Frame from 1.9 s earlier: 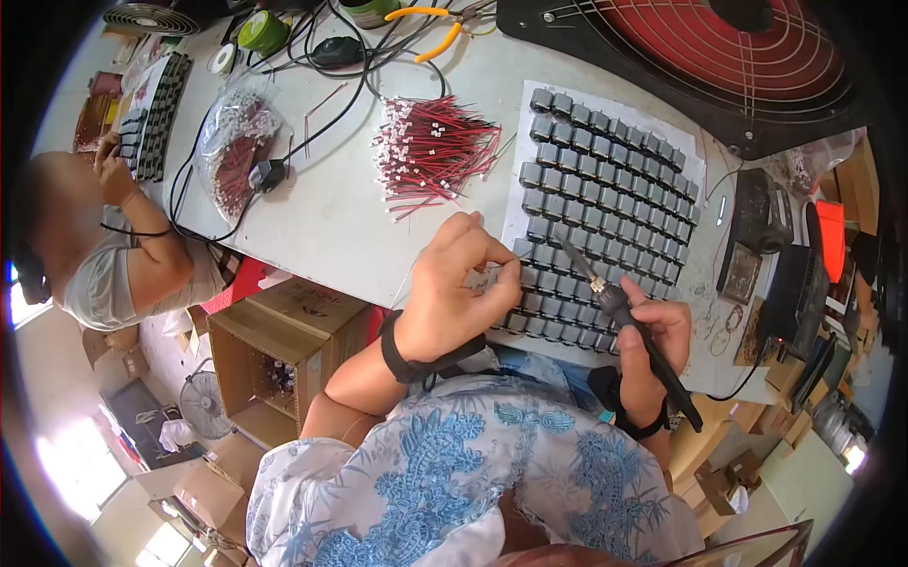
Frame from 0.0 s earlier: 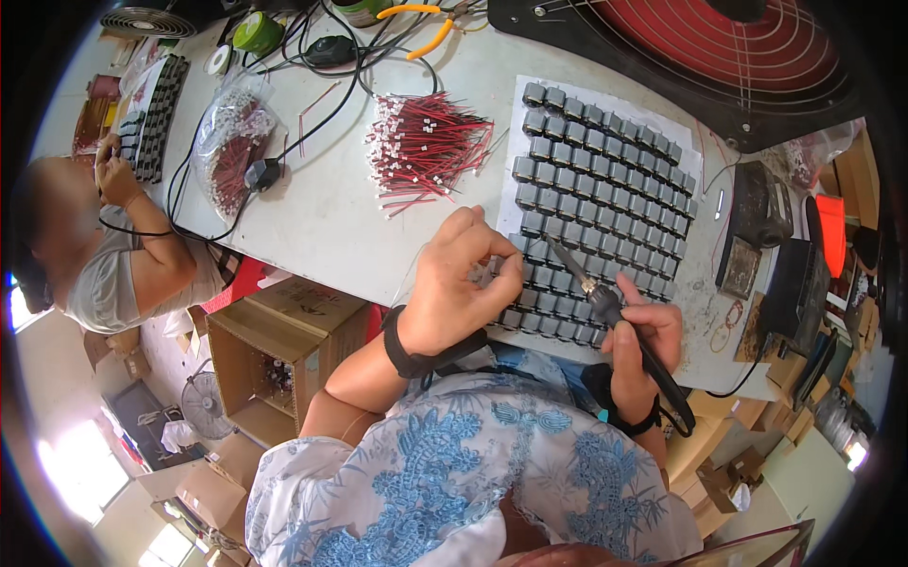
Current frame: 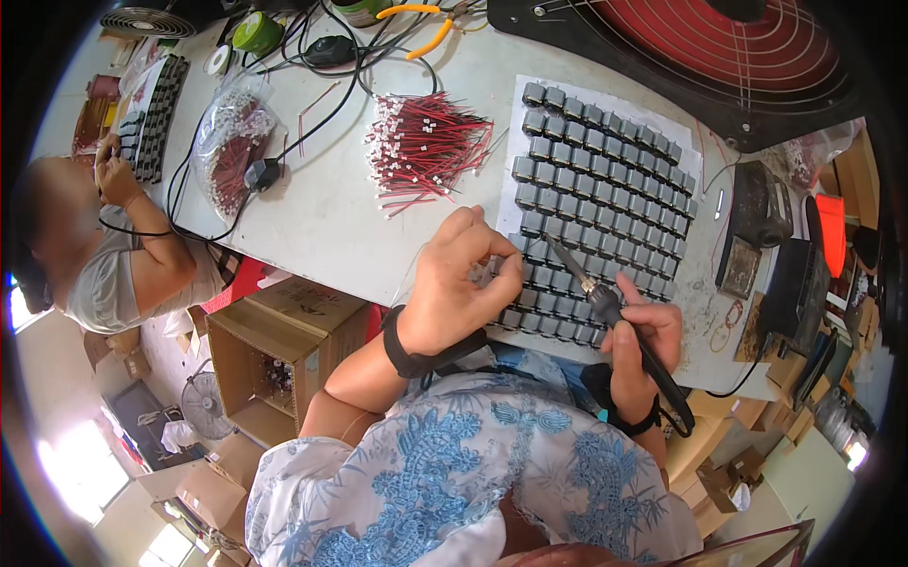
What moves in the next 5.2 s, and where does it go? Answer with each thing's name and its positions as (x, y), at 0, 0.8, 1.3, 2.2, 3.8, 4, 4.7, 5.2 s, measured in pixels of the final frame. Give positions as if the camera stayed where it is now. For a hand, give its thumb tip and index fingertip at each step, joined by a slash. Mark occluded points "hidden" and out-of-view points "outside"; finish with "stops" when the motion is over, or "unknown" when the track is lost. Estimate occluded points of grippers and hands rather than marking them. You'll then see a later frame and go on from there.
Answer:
black soldering iron: (619, 320) (626, 319) (627, 322) (633, 325) (628, 323) (625, 322) (639, 327) (646, 326)
thin solder wire: (526, 249) (526, 249) (542, 251) (550, 248) (550, 246) (553, 247) (565, 249) (574, 249)
left hand: (508, 261)/(507, 261) (507, 261)/(506, 261) (525, 263)/(522, 258) (531, 260)/(530, 257) (530, 260)/(528, 251) unknown
right hand: (614, 323)/(630, 310) (624, 326)/(638, 317) (625, 325)/(639, 316) (631, 326)/(643, 316) (624, 329)/(635, 317) (621, 327)/(632, 317) (632, 334)/(644, 321) (644, 335)/(656, 323)

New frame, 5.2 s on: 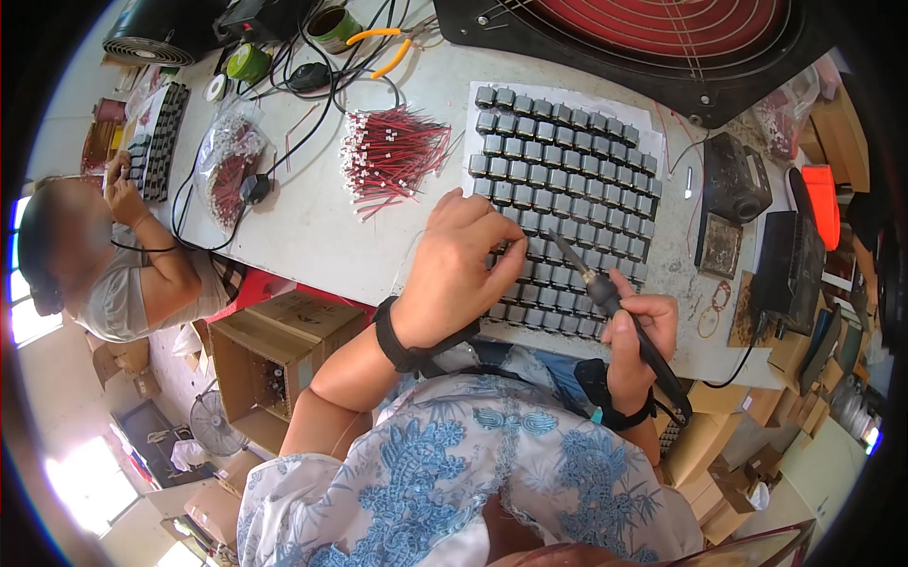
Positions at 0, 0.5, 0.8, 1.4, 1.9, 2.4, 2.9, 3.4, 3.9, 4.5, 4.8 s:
black soldering iron: (616, 309) (611, 311) (618, 312) (609, 311) (625, 315) (618, 315) (626, 314) (635, 317) (634, 319) (630, 319) (660, 307)
thin solder wire: (532, 237) (533, 235) (532, 234) (532, 235) (548, 236) (548, 235) (557, 236) (555, 234) (569, 239) (568, 241) (558, 259)
left hand: (512, 244)/(511, 238) (516, 244)/(514, 239) (512, 238)/(512, 235) (514, 242)/(513, 240) (530, 241)/(529, 236) (530, 241)/(527, 238) (540, 240)/(540, 238) (538, 236)/(539, 233) (555, 243)/(556, 240) (552, 243)/(554, 241) (535, 270)/(545, 260)
right hand: (614, 318)/(627, 305) (609, 317)/(621, 305) (619, 319)/(629, 307) (606, 315)/(618, 305) (622, 315)/(633, 307) (614, 316)/(627, 307) (623, 319)/(634, 311) (633, 320)/(643, 311) (631, 320)/(642, 313) (628, 323)/(638, 314) (641, 326)/(656, 304)

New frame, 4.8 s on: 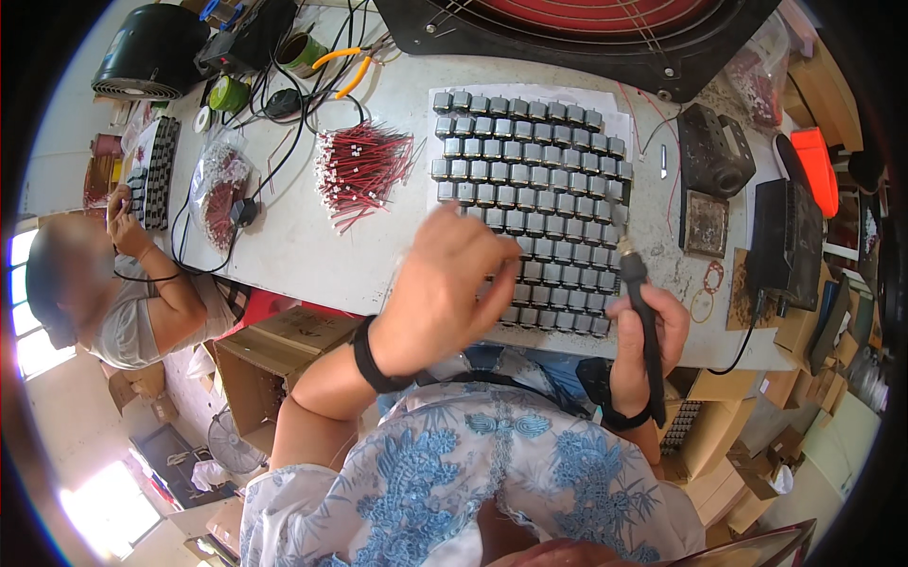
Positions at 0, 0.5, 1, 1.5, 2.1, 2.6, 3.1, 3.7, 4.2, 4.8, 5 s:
black soldering iron: (640, 295) (605, 303) (637, 294) (624, 307) (627, 307) (634, 309) (642, 312) (649, 314) (649, 313) (650, 317) (664, 319)
thin solder wire: (525, 254) (549, 331) (480, 273) (498, 277) (496, 276) (506, 275) (516, 274) (530, 270) (536, 268) (547, 265) (555, 268)
left hand: (503, 267)/(510, 256) (519, 340)/(530, 326) (452, 292)/(453, 284) (471, 294)/(469, 288) (472, 293)/(470, 287) unknown
right hand: (621, 316)/(636, 291) (570, 337)/(584, 321) (631, 314)/(638, 269) (608, 307)/(627, 299) (614, 307)/(633, 299) (621, 304)/(639, 298) (627, 308)/(646, 301) (635, 309)/(654, 304) (635, 309)/(652, 304) (640, 309)/(657, 305) (651, 313)/(668, 310)

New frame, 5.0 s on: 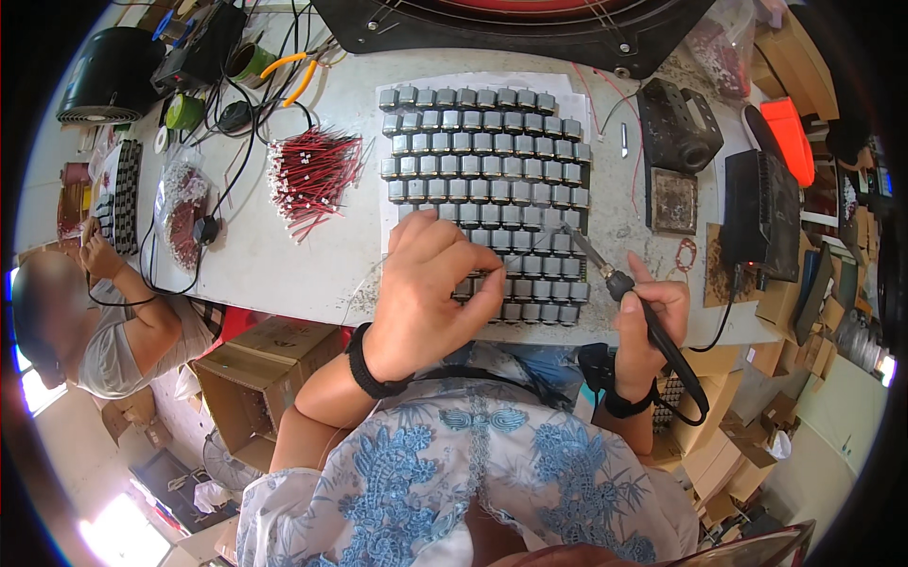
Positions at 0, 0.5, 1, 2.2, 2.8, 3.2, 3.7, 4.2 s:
black soldering iron: (636, 302) (629, 304) (636, 305) (640, 305) (641, 307) (660, 286) stops
thin solder wire: (514, 259) (522, 253) (532, 252) (532, 251) (550, 250) (564, 237) (567, 224) (567, 223)
left hand: (487, 273)/(487, 269) (495, 267)/(496, 263) (507, 266)/(508, 262) (508, 266)/(507, 260) (523, 260)/(526, 256) (540, 249)/(544, 245) (547, 235)/(547, 231) (548, 234)/(547, 229)
right hand: (621, 296)/(638, 292) (618, 296)/(634, 293) (622, 299)/(639, 295) (621, 298)/(638, 294) (627, 300)/(645, 294) (644, 283)/(659, 268) stops

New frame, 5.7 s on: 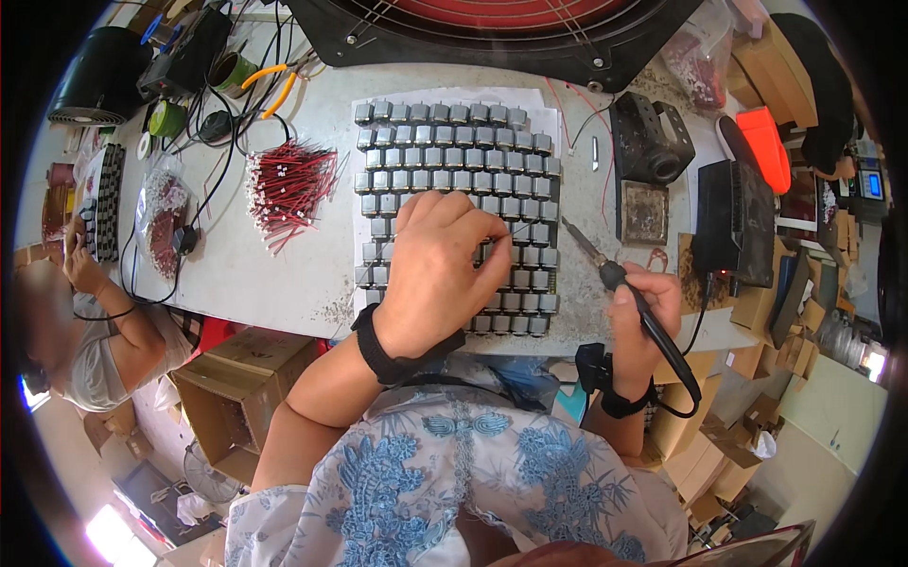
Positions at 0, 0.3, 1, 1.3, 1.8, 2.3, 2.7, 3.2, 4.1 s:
black soldering iron: (630, 295) (625, 296) (616, 294) (613, 293) (617, 293) (607, 289) (603, 288) (601, 288) (592, 285)
thin solder wire: (519, 230) (519, 229) (519, 230) (517, 230) (510, 230) (507, 229) (506, 227) (504, 228) (494, 223)
left hand: (499, 242)/(498, 236) (497, 242)/(496, 236) (500, 243)/(499, 236) (498, 242)/(496, 237) (488, 240)/(488, 237) (486, 240)/(485, 234) (487, 238)/(485, 234) (484, 238)/(483, 231) (475, 234)/(472, 230)
right hand: (612, 293)/(629, 279) (609, 294)/(624, 279) (599, 290)/(615, 276) (598, 289)/(613, 277) (600, 291)/(615, 279) (589, 289)/(605, 275) (585, 287)/(601, 272) (583, 287)/(599, 272) (572, 286)/(591, 269)

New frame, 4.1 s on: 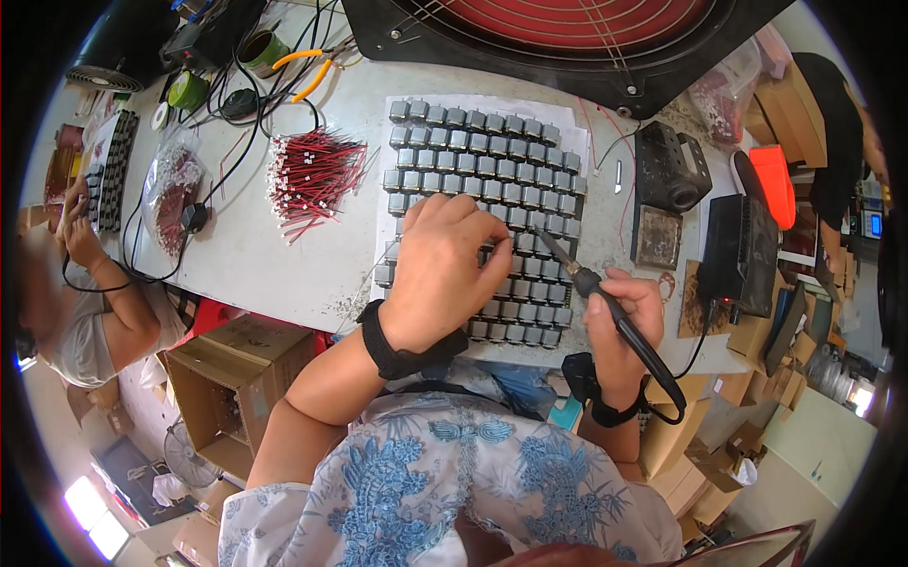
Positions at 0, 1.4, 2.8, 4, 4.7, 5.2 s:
black soldering iron: (606, 302) (606, 301) (607, 309) (582, 303) (574, 301) (572, 298)
thin solder wire: (519, 234) (513, 233) (494, 227) (503, 224) (496, 225) (490, 221)
left hand: (500, 243)/(497, 239) (497, 245)/(493, 238) (465, 234)/(474, 232) (477, 231)/(482, 225) (473, 230)/(475, 225) (465, 230)/(467, 223)
right hand: (587, 301)/(607, 287) (591, 302)/(608, 287) (592, 310)/(611, 296) (563, 302)/(582, 289) (557, 303)/(577, 288) (555, 301)/(576, 286)

